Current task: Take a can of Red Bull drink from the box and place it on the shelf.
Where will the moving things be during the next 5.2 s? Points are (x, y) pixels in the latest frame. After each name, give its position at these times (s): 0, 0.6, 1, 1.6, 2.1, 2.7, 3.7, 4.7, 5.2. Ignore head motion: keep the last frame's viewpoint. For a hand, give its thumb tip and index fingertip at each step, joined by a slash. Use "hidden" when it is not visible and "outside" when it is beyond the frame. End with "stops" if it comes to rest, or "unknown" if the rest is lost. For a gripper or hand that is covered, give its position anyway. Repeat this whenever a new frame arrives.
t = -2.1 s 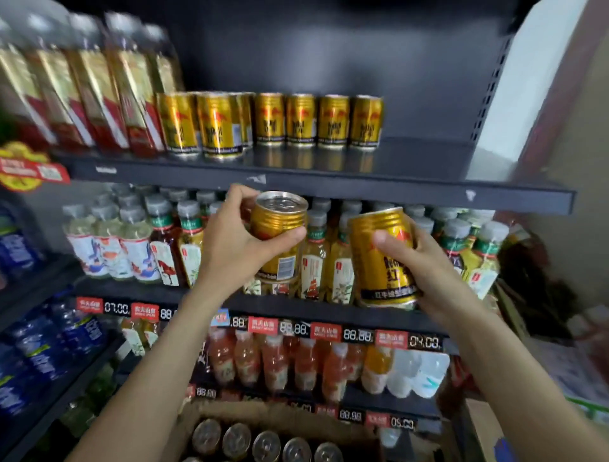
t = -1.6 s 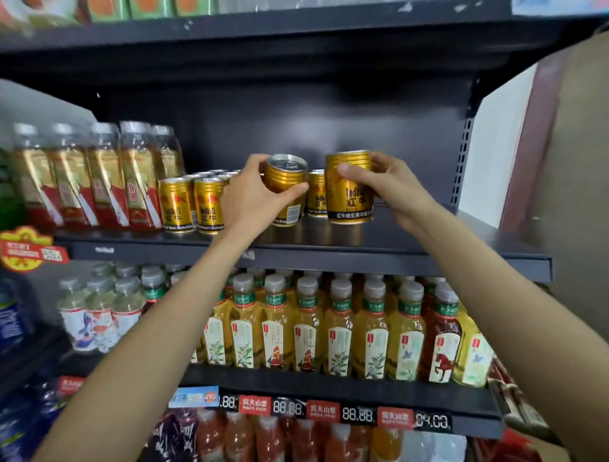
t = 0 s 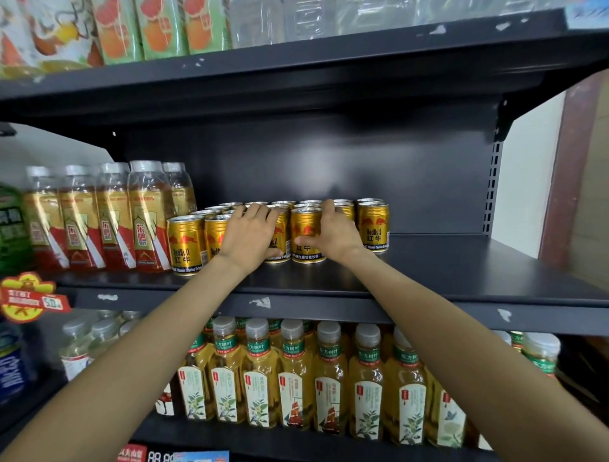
gold Red Bull can: hidden hidden outside outside outside outside (460, 216) (420, 222) (411, 220)
gold Red Bull can: hidden hidden outside outside outside outside (527, 221) (457, 221) (439, 219)
left hand: (285, 246)/(276, 202) (226, 373)/(241, 364) outside outside outside outside (487, 179)/(461, 167) (426, 232)/(431, 190) (418, 229)/(419, 186)
right hand: (295, 239)/(324, 201) (335, 386)/(333, 376) outside outside outside outside (525, 182)/(517, 192) (456, 233)/(465, 194) (444, 230)/(448, 186)

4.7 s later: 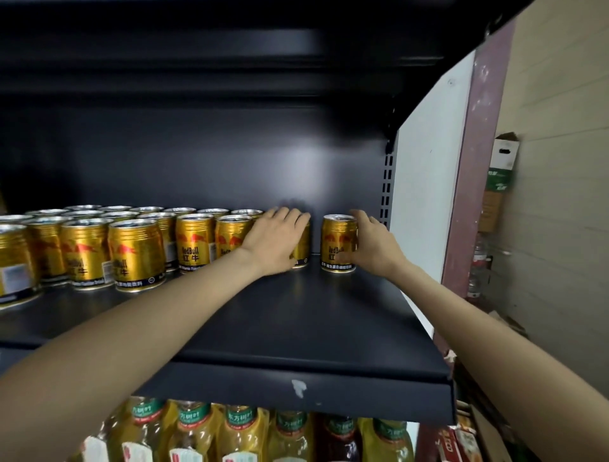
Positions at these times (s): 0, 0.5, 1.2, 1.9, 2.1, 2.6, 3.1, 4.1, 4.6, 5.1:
gold Red Bull can: (298, 241) (292, 238) (285, 238) (284, 232) stops
gold Red Bull can: (339, 243) (319, 238) (315, 239) stops
gold Red Bull can: outside outside outside outside outside outside outside outside outside (235, 277)
gold Red Bull can: outside outside outside outside outside outside outside outside outside (335, 301)
left hand: (301, 254)/(308, 205) (294, 250)/(295, 200) (287, 243)/(295, 194) (299, 227)/(290, 190) (300, 233)/(295, 219) outside outside outside outside (235, 228)/(245, 220)
right hand: (333, 257)/(351, 212) (321, 252)/(331, 201) (315, 244)/(321, 215) (318, 234)/(326, 196) (313, 232)/(319, 211) outside outside outside unknown

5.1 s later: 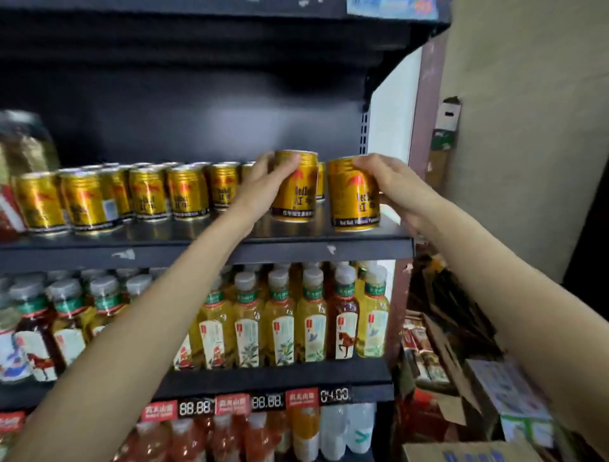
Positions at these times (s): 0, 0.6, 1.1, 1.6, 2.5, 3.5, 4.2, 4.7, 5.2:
gold Red Bull can: (353, 193) (331, 188) (328, 187) (319, 186) stops
gold Red Bull can: outside outside outside outside outside outside outside outside (179, 411)
gold Red Bull can: outside outside outside outside outside outside outside outside (277, 446)
left hand: (299, 153)/(292, 153) (313, 171)/(289, 164) (310, 194)/(304, 158) (294, 197)/(293, 162) (308, 178)/(309, 156) outside outside outside (189, 364)/(218, 353)
right hand: (347, 160)/(341, 172) (318, 166)/(332, 169) (319, 190)/(327, 157) (316, 189)/(311, 165) (326, 178)/(326, 148) outside outside outside (301, 389)/(289, 385)

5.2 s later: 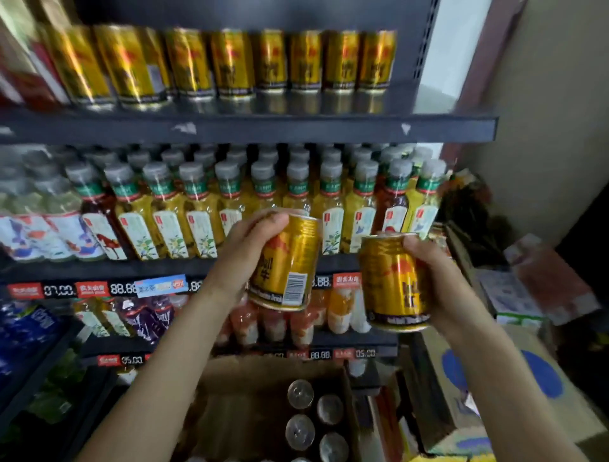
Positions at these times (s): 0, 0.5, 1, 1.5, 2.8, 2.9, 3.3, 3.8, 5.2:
gold Red Bull can: (285, 261) (422, 43) (438, 44) (414, 64) (401, 34) (401, 34) (401, 34) hidden hidden
gold Red Bull can: (395, 282) (554, 48) (496, 57) (474, 62) (414, 62) stops
gold Red Bull can: outside outside outside outside outside outside outside outside (180, 355)
gold Red Bull can: outside outside outside outside outside outside outside outside (260, 341)
left hand: (289, 222)/(306, 220) outside (474, 4)/(439, 17) (439, 35)/(406, 37) (410, 59)/(406, 14) (414, 45)/(409, 4) (434, 55)/(433, 49) (244, 310)/(248, 301) (179, 341)/(199, 318)
right hand: (396, 249)/(378, 248) (561, 2)/(537, 16) (509, 23)/(502, 24) (486, 30)/(484, 28) (418, 42)/(421, 30) (427, 41)/(435, 19) (486, 50)/(483, 32) (302, 342)/(299, 324) (261, 324)/(271, 309)

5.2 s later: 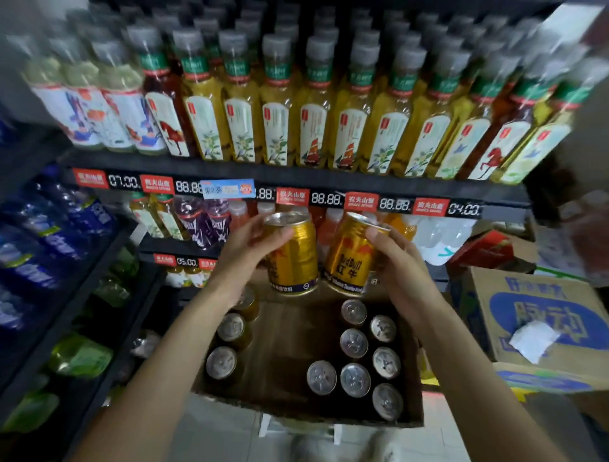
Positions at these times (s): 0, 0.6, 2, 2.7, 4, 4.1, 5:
gold Red Bull can: (291, 252) outside outside outside hidden hidden hidden
gold Red Bull can: (354, 253) outside outside outside hidden hidden hidden
gold Red Bull can: (234, 330) (234, 330) (234, 330) (234, 330) (234, 330) (234, 330) (250, 311)
gold Red Bull can: (245, 302) (245, 302) (245, 302) (245, 302) (245, 302) (245, 302) (301, 301)
left hand: (294, 237)/(295, 220) outside outside outside (250, 344)/(236, 322) (249, 342)/(236, 318) (263, 311)/(242, 289)
right hand: (364, 235)/(360, 223) outside outside outside (301, 336)/(293, 308) (278, 327)/(263, 296) (292, 316)/(306, 284)

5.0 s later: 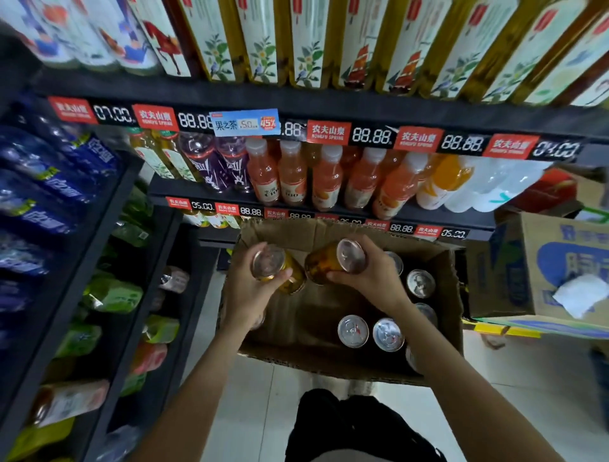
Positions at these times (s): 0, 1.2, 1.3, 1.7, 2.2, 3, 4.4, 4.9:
gold Red Bull can: (278, 269) hidden hidden outside outside outside hidden hidden
gold Red Bull can: (336, 261) hidden hidden hidden hidden outside hidden hidden

